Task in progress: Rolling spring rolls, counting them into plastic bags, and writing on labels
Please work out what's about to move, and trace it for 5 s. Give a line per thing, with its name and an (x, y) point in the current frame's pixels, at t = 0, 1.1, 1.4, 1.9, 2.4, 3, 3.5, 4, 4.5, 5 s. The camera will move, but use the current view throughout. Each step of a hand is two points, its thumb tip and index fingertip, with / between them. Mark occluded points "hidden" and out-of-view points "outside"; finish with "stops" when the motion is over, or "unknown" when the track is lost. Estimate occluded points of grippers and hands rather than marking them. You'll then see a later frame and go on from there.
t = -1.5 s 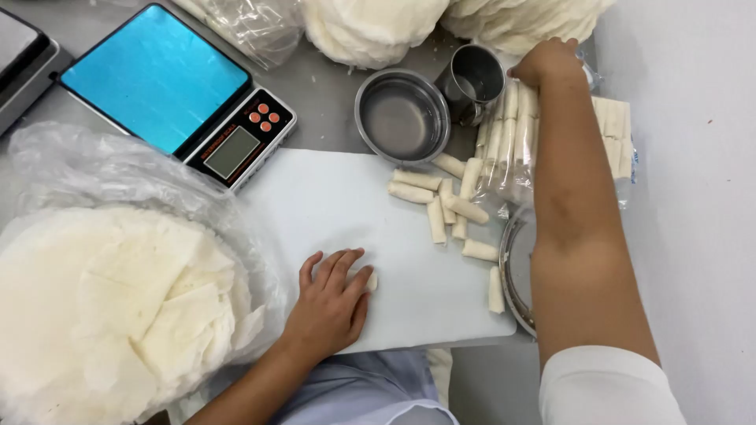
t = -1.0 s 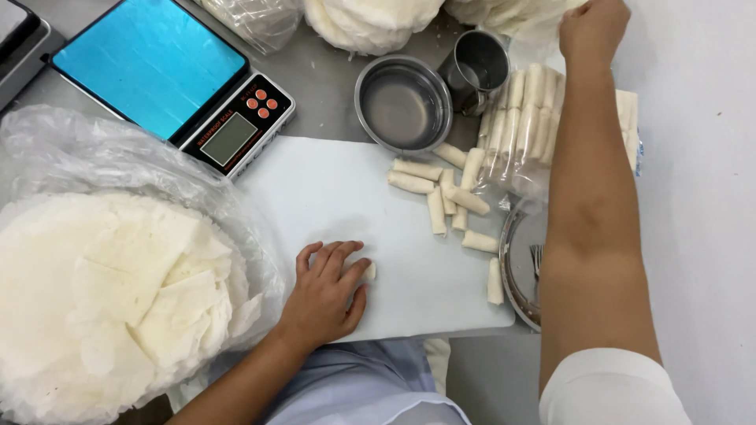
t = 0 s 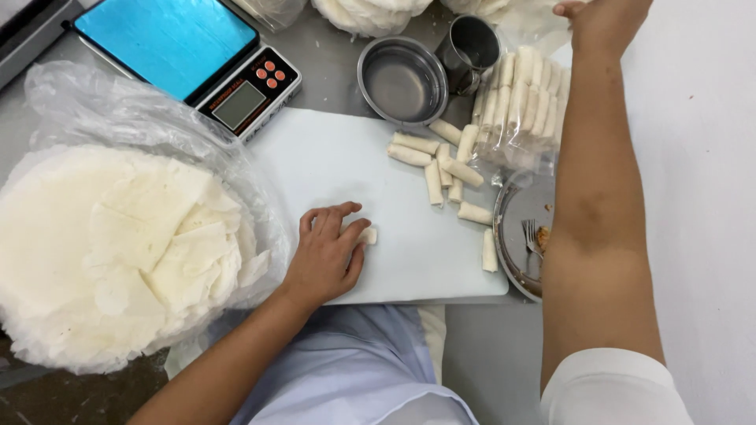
clear plastic bag: hidden (407, 244) (379, 278) (398, 266) (417, 296) (310, 206) (304, 213) stops
spring roll: (415, 143) (415, 143) (415, 143) (415, 143) (415, 143) (406, 147) (377, 227) (364, 251) (365, 256) (364, 241)
spring roll: (462, 172) (462, 172) (462, 172) (462, 172) (462, 172) (426, 200) (393, 226) (379, 250) (379, 257) (378, 244)
spring roll: (367, 236) (367, 236) (367, 236) (367, 236) (367, 236) (367, 236) (398, 240) (424, 244) (397, 261) (396, 247)
spring roll: (475, 214) (475, 214) (475, 214) (475, 214) (475, 214) (475, 214) (475, 214) (475, 214) (472, 219) (412, 242)
left hand: (358, 246)/(366, 225) (348, 256)/(346, 249) (386, 267)/(381, 269) (339, 267)/(382, 243) (374, 265)/(341, 205) (360, 249)/(366, 208) (391, 235)/(397, 214) (384, 239)/(388, 220) (400, 256)/(393, 230) (399, 249)/(387, 217)
right hand: (586, 15)/outside (470, 203)/(495, 181) (363, 291)/(393, 256) (393, 310)/(403, 297) (395, 251)/(372, 200) (412, 160)/(409, 143) (376, 255)/(405, 224) (423, 253)/(433, 230) (472, 230)/(483, 222) (409, 258)/(420, 226)

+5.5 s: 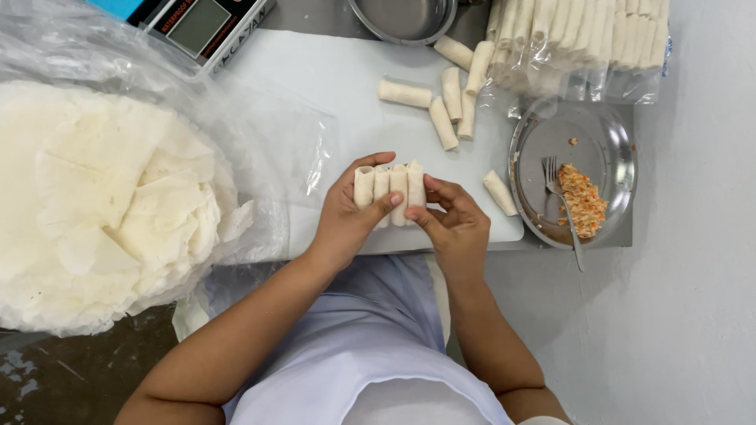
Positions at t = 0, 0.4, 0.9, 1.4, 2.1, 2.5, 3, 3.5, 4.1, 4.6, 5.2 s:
clear plastic bag: (283, 148) (283, 148) (283, 148) (280, 138) (286, 114) (342, 124) (416, 241) (264, 173) (380, 220) (376, 232) (369, 215)
spring roll: (364, 188) (352, 190) (360, 194) (454, 168) (329, 182) (342, 184) (363, 256) (220, 258) (345, 258) (351, 269) (336, 243)
spring roll: (382, 192) (367, 196) (377, 198) (469, 162) (341, 174) (355, 175) (369, 240) (206, 244) (342, 241) (350, 254) (336, 228)
spring roll: (399, 194) (382, 200) (392, 202) (483, 157) (353, 166) (369, 166) (377, 224) (192, 222) (344, 227) (352, 240) (341, 215)
spring roll: (416, 189) (398, 198) (409, 202) (498, 153) (366, 161) (383, 159) (385, 211) (174, 204) (342, 214) (352, 227) (344, 203)
spring roll: (500, 192) (486, 185) (424, 196) (513, 150) (381, 159) (397, 152) (393, 199) (147, 177) (340, 195) (351, 211) (347, 189)
spring roll: (405, 93) (405, 93) (405, 93) (405, 93) (405, 93) (405, 93) (405, 93) (406, 93) (401, 191) (364, 193) (350, 173)
left hand: (403, 197)/(389, 156) (398, 200)/(376, 157) (410, 204)/(387, 160) (290, 173)/(309, 144) (353, 213)/(382, 174) (404, 241)/(422, 230) (319, 199)/(352, 173) (86, 186)/(144, 121) (296, 182)/(344, 159) (317, 186)/(378, 173) (300, 165)/(294, 128)
right hand: (406, 212)/(427, 180) (479, 183)/(491, 183) (435, 209)/(433, 184) (472, 181)/(524, 139) (365, 202)/(384, 151) (369, 201)/(397, 148) (396, 241)/(391, 178) (414, 104)/(419, 88) (426, 197)/(408, 188) (388, 224)/(398, 238) (390, 215)/(385, 204)

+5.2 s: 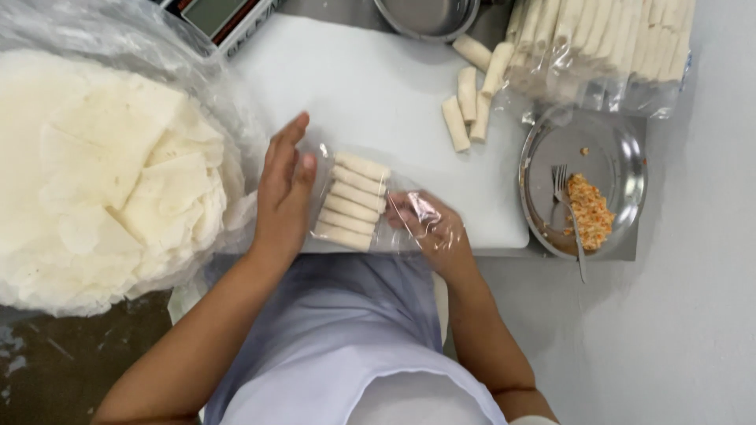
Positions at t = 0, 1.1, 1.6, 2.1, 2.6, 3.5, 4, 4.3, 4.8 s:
clear plastic bag: (378, 210) (370, 202) (356, 197) stops
spring roll: (343, 237) (328, 221) (306, 210) stops
spring roll: (346, 222) (333, 210) (318, 199) stops
spring roll: (351, 209) (339, 196) (325, 185) stops
spring roll: (356, 196) (345, 183) (333, 172) stops
spring roll: (359, 182) (348, 171) (343, 160) stops
spring roll: (361, 166) (354, 155) (348, 146) stops
spring roll: (456, 124) (456, 124) (456, 124) (420, 146) (388, 166) (365, 152) (364, 162) (338, 157) (353, 166)
spring roll: (480, 118) (480, 118) (482, 109) (492, 176) (406, 166) (386, 161) (383, 166) (356, 167) (373, 175)
spring roll: (467, 93) (467, 93) (467, 93) (467, 93) (467, 93) (416, 158) (405, 166) (382, 174) (398, 184)
spring roll: (497, 68) (497, 68) (497, 68) (497, 68) (497, 68) (438, 137) (417, 159) (399, 163) (412, 180)
spring roll: (472, 51) (472, 51) (472, 51) (472, 51) (472, 51) (472, 51) (472, 51) (452, 105) (430, 174)
left hand: (310, 155)/(306, 116) (327, 173)/(323, 120) (420, 298)/(437, 229) (420, 154)/(432, 153) (403, 142)/(412, 133) (410, 147)/(400, 123) (420, 170)/(401, 120) (387, 153)/(373, 113) (396, 173)/(382, 124)
right hand: (397, 212)/(392, 201) (350, 232)/(350, 213) (462, 115)/(495, 99) (492, 186)/(491, 163) (431, 132)/(467, 108) (429, 162)/(455, 126) (410, 185)/(420, 153) (459, 108)/(451, 92) (429, 187)/(447, 153)

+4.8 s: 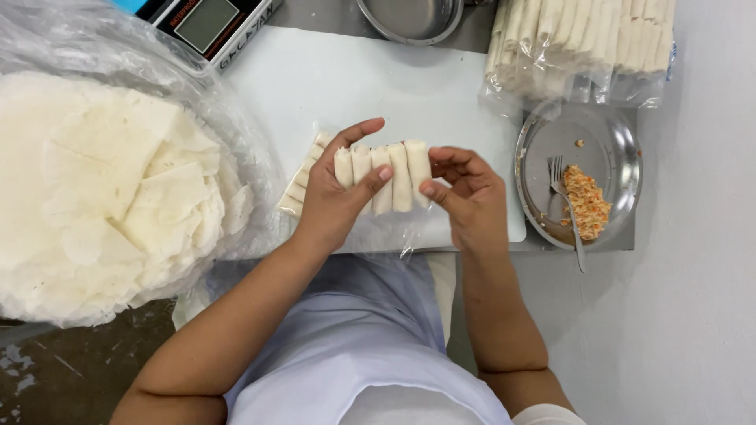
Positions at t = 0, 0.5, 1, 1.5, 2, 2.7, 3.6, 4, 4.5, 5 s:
clear plastic bag: (348, 201) (348, 201) (348, 201) (348, 201) (348, 185) (345, 187) (345, 204) (340, 203) (374, 199) outside
spring roll: (289, 207) (289, 207) (289, 207) (289, 207) (292, 196) (295, 183) (292, 191) (287, 194) (320, 223) hidden
spring roll: (297, 194) (297, 194) (297, 194) (297, 194) (317, 166) (314, 177) (303, 184) (293, 186) (311, 208) hidden
spring roll: (302, 178) (302, 178) (302, 178) (302, 178) (332, 159) (325, 168) (315, 174) (306, 174) (319, 192) hidden
spring roll: (310, 165) (310, 165) (310, 165) (310, 165) (346, 157) (338, 160) (326, 165) (316, 165) (324, 179) hidden
spring roll: (315, 152) (315, 152) (315, 152) (315, 152) (363, 152) (353, 154) (336, 159) (326, 157) (326, 165) hidden
spring roll: (323, 141) (323, 141) (323, 141) (323, 141) (370, 142) (362, 144) (349, 149) (339, 146) (337, 151) hidden
spring roll: (344, 168) (395, 203) (459, 183) (445, 191) (461, 222) (385, 305) (328, 227) (327, 234) (383, 238) hidden
spring roll: (363, 175) (408, 194) (473, 177) (461, 186) (479, 214) (393, 292) (341, 220) (334, 227) (378, 224) hidden
spring roll: (382, 179) (423, 186) (488, 174) (477, 182) (494, 210) (399, 280) (353, 216) (342, 219) (376, 211) hidden
spring roll: (400, 177) (435, 177) (493, 171) (482, 176) (500, 201) (400, 263) (366, 203) (360, 206) (396, 196) hidden
spring roll: (419, 172) (450, 171) (516, 169) (507, 176) (527, 202) (415, 260) (373, 206) (355, 208) (362, 182) hidden
spring roll wrapper: hidden hidden hidden hidden hidden hidden hidden hidden (198, 190) (184, 185)
left hand: (387, 173)/(372, 126) (385, 193)/(379, 147) (211, 24)/outside (203, 32)/outside (330, 222)/(327, 174) (368, 257)/(362, 254) (387, 274)/(386, 272) (177, 69)/outside (128, 49)/(108, 65) (113, 201)/(121, 166)
right hand: (421, 186)/(438, 152) (404, 210)/(458, 146) (474, 202)/(506, 158) (463, 206)/(494, 159) (480, 234)/(512, 180) (406, 307)/(400, 235) (354, 238)/(385, 180) (401, 262)/(402, 249) (449, 196)/(447, 226) outside

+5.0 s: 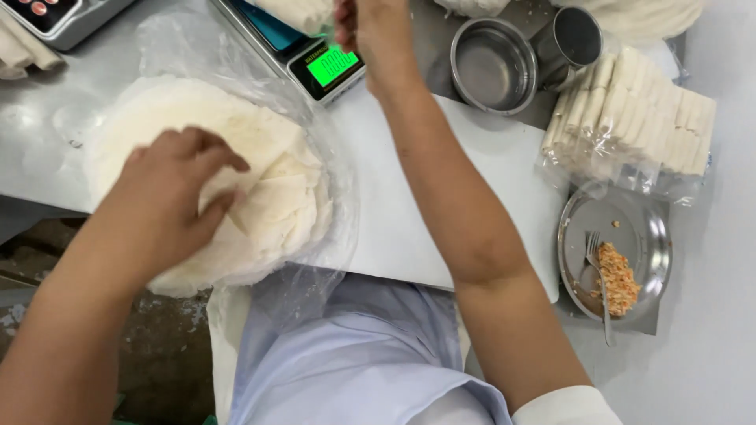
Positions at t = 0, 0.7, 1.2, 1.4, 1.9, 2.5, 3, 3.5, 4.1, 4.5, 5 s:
clear plastic bag: (295, 12) (313, 39) stops
spring roll wrapper: (272, 195) (347, 235) (421, 254) (498, 193) (437, 201) (432, 207) (437, 204) (439, 208) (464, 192) (442, 200) (435, 189)
metal fork: (601, 286) (601, 286) (601, 286) (601, 286) (601, 286) (617, 282) (594, 275) (506, 229) (591, 250) (597, 254) (597, 254)
left hand: (233, 200)/(243, 172) (338, 250)/(332, 239) (446, 237)/(459, 212) (478, 205)/(494, 211) (446, 242)/(451, 192) (452, 304)/(468, 243) (442, 287)/(463, 243) (423, 254)/(426, 251) (451, 179)/(460, 168) (431, 226)/(444, 215) (422, 210)/(427, 202)
right hand: outside/(340, 10) (379, 208)/(367, 203) (483, 235)/(494, 224) (573, 244)/(565, 240) (464, 213)/(483, 171) (612, 303)/(615, 305) (595, 300)/(589, 295) (515, 242)/(509, 254) (587, 259)/(601, 256) (451, 233)/(459, 224) (443, 214)/(449, 209)

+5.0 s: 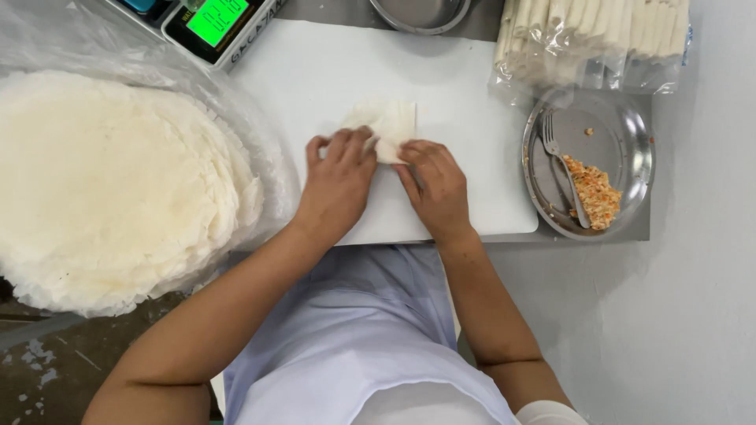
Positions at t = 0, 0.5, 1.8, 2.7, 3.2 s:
spring roll wrapper: (387, 136) (393, 138) (395, 119) (389, 119) (391, 106)
left hand: (369, 163)/(373, 152) (395, 195)/(396, 146) (377, 143)/(392, 120) (378, 129)/(389, 101) (363, 115)/(386, 97)
right hand: (392, 162)/(397, 155) (443, 102)/(421, 86) (404, 141)/(399, 123) (395, 130)/(398, 122) (393, 124)/(403, 98)

